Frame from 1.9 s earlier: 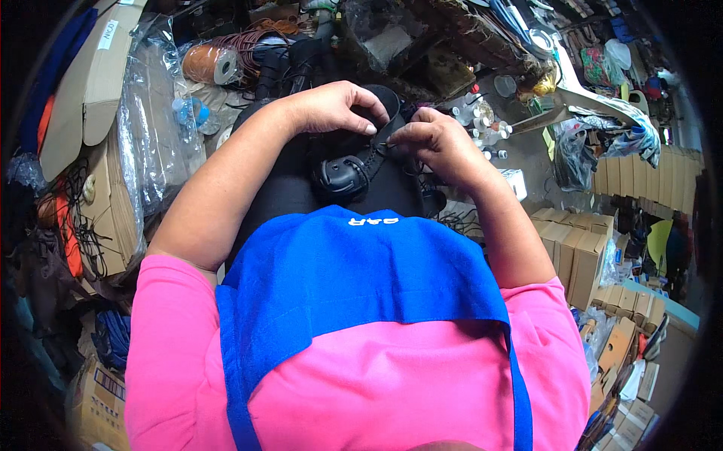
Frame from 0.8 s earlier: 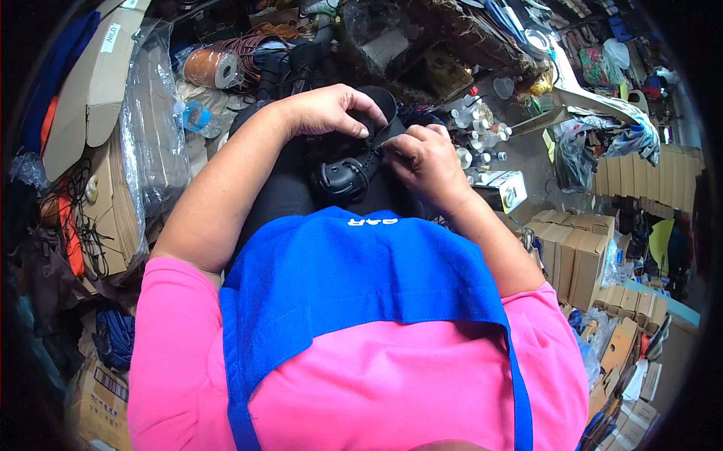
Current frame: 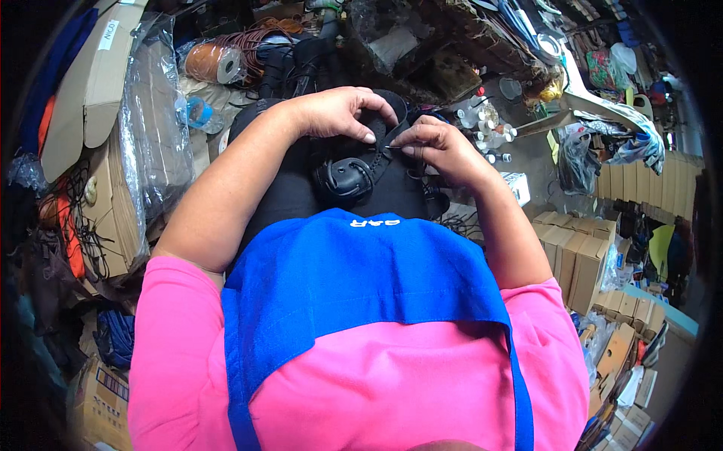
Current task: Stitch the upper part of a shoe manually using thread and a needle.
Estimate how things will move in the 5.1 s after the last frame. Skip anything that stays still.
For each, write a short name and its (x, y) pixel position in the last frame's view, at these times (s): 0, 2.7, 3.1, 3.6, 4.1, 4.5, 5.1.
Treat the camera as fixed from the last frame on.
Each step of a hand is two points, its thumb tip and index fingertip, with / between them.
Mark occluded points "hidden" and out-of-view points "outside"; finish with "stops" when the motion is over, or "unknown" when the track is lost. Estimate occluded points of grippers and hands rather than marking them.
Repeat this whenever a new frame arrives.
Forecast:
metal needle: (387, 147) (371, 142) stops
black stitching thread: hidden (285, 147) (346, 141) (363, 140) (365, 143) (364, 143) (371, 151)
left hand: (370, 145)/(391, 126) (133, 38)/(141, 16) (318, 147)/(324, 141) (342, 141)/(354, 137) (350, 143)/(362, 138) (348, 144)/(357, 134) (361, 145)/(358, 136)
right hand: (406, 151)/(396, 145) (405, 171)/(388, 150) (407, 169)/(388, 149) (403, 149)/(386, 143) (401, 153)/(384, 144) (395, 159)/(383, 144) (381, 150)/(383, 145)

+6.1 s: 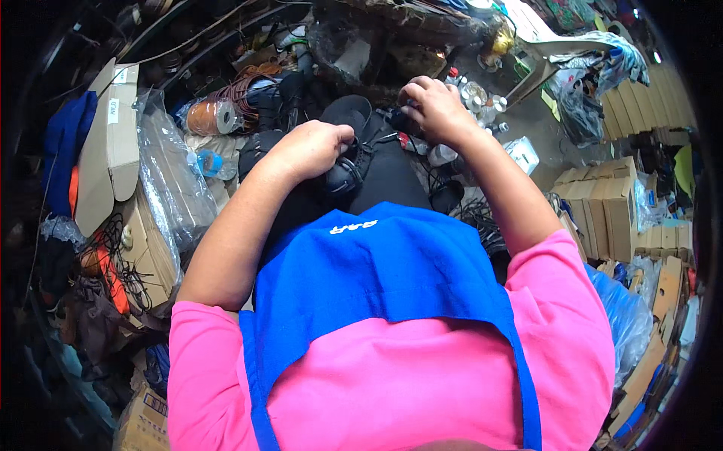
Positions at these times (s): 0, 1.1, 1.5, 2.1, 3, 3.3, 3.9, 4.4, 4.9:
black shoe upper: (350, 149) (335, 150) (335, 150) (335, 150) (335, 150) (335, 150) (345, 153) (345, 155) (339, 156)
black stitching thread: (382, 135) (367, 135) (368, 140) (371, 147) (377, 137) (372, 145) (363, 150) (359, 149) (355, 151)
left hand: (341, 147)/(344, 142) (176, 119)/(199, 120) (127, 204)/(123, 194) (262, 181)/(261, 140) (205, 176)/(200, 189) (188, 159)/(176, 143) (353, 145)/(348, 132) (349, 151)/(359, 140) (234, 99)/(244, 74)
right hand: (404, 111)/(403, 101) (424, 60)/(403, 67) (470, 146)/(464, 136) (400, 157)/(398, 129) (426, 134)/(434, 141) (446, 134)/(439, 126) (374, 146)/(369, 139) (380, 153)/(370, 146) (378, 144)/(374, 141)

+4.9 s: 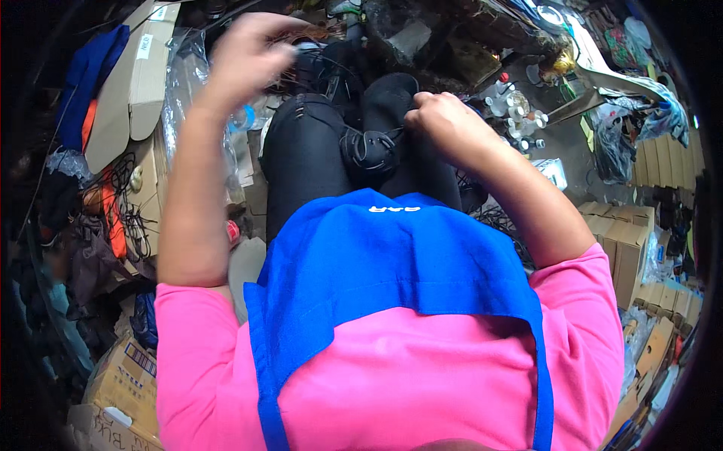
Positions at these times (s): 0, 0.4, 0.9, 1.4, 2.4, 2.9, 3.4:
black stitching thread: (393, 132) (324, 124) (411, 132) (427, 120) (392, 127) (387, 131) (395, 144)
left hand: (279, 52)/(295, 28) (290, 93)/(294, 78) (389, 138)/(380, 128) (394, 138)/(382, 132) (260, 77)/(266, 107) (240, 140)/(238, 129) (243, 116)/(238, 105)
right hand: (422, 130)/(418, 126) (424, 131)/(417, 125) (424, 125)/(420, 121) (527, 78)/(506, 57) (456, 157)/(463, 163) (487, 221)/(487, 215) (482, 198)/(483, 194)

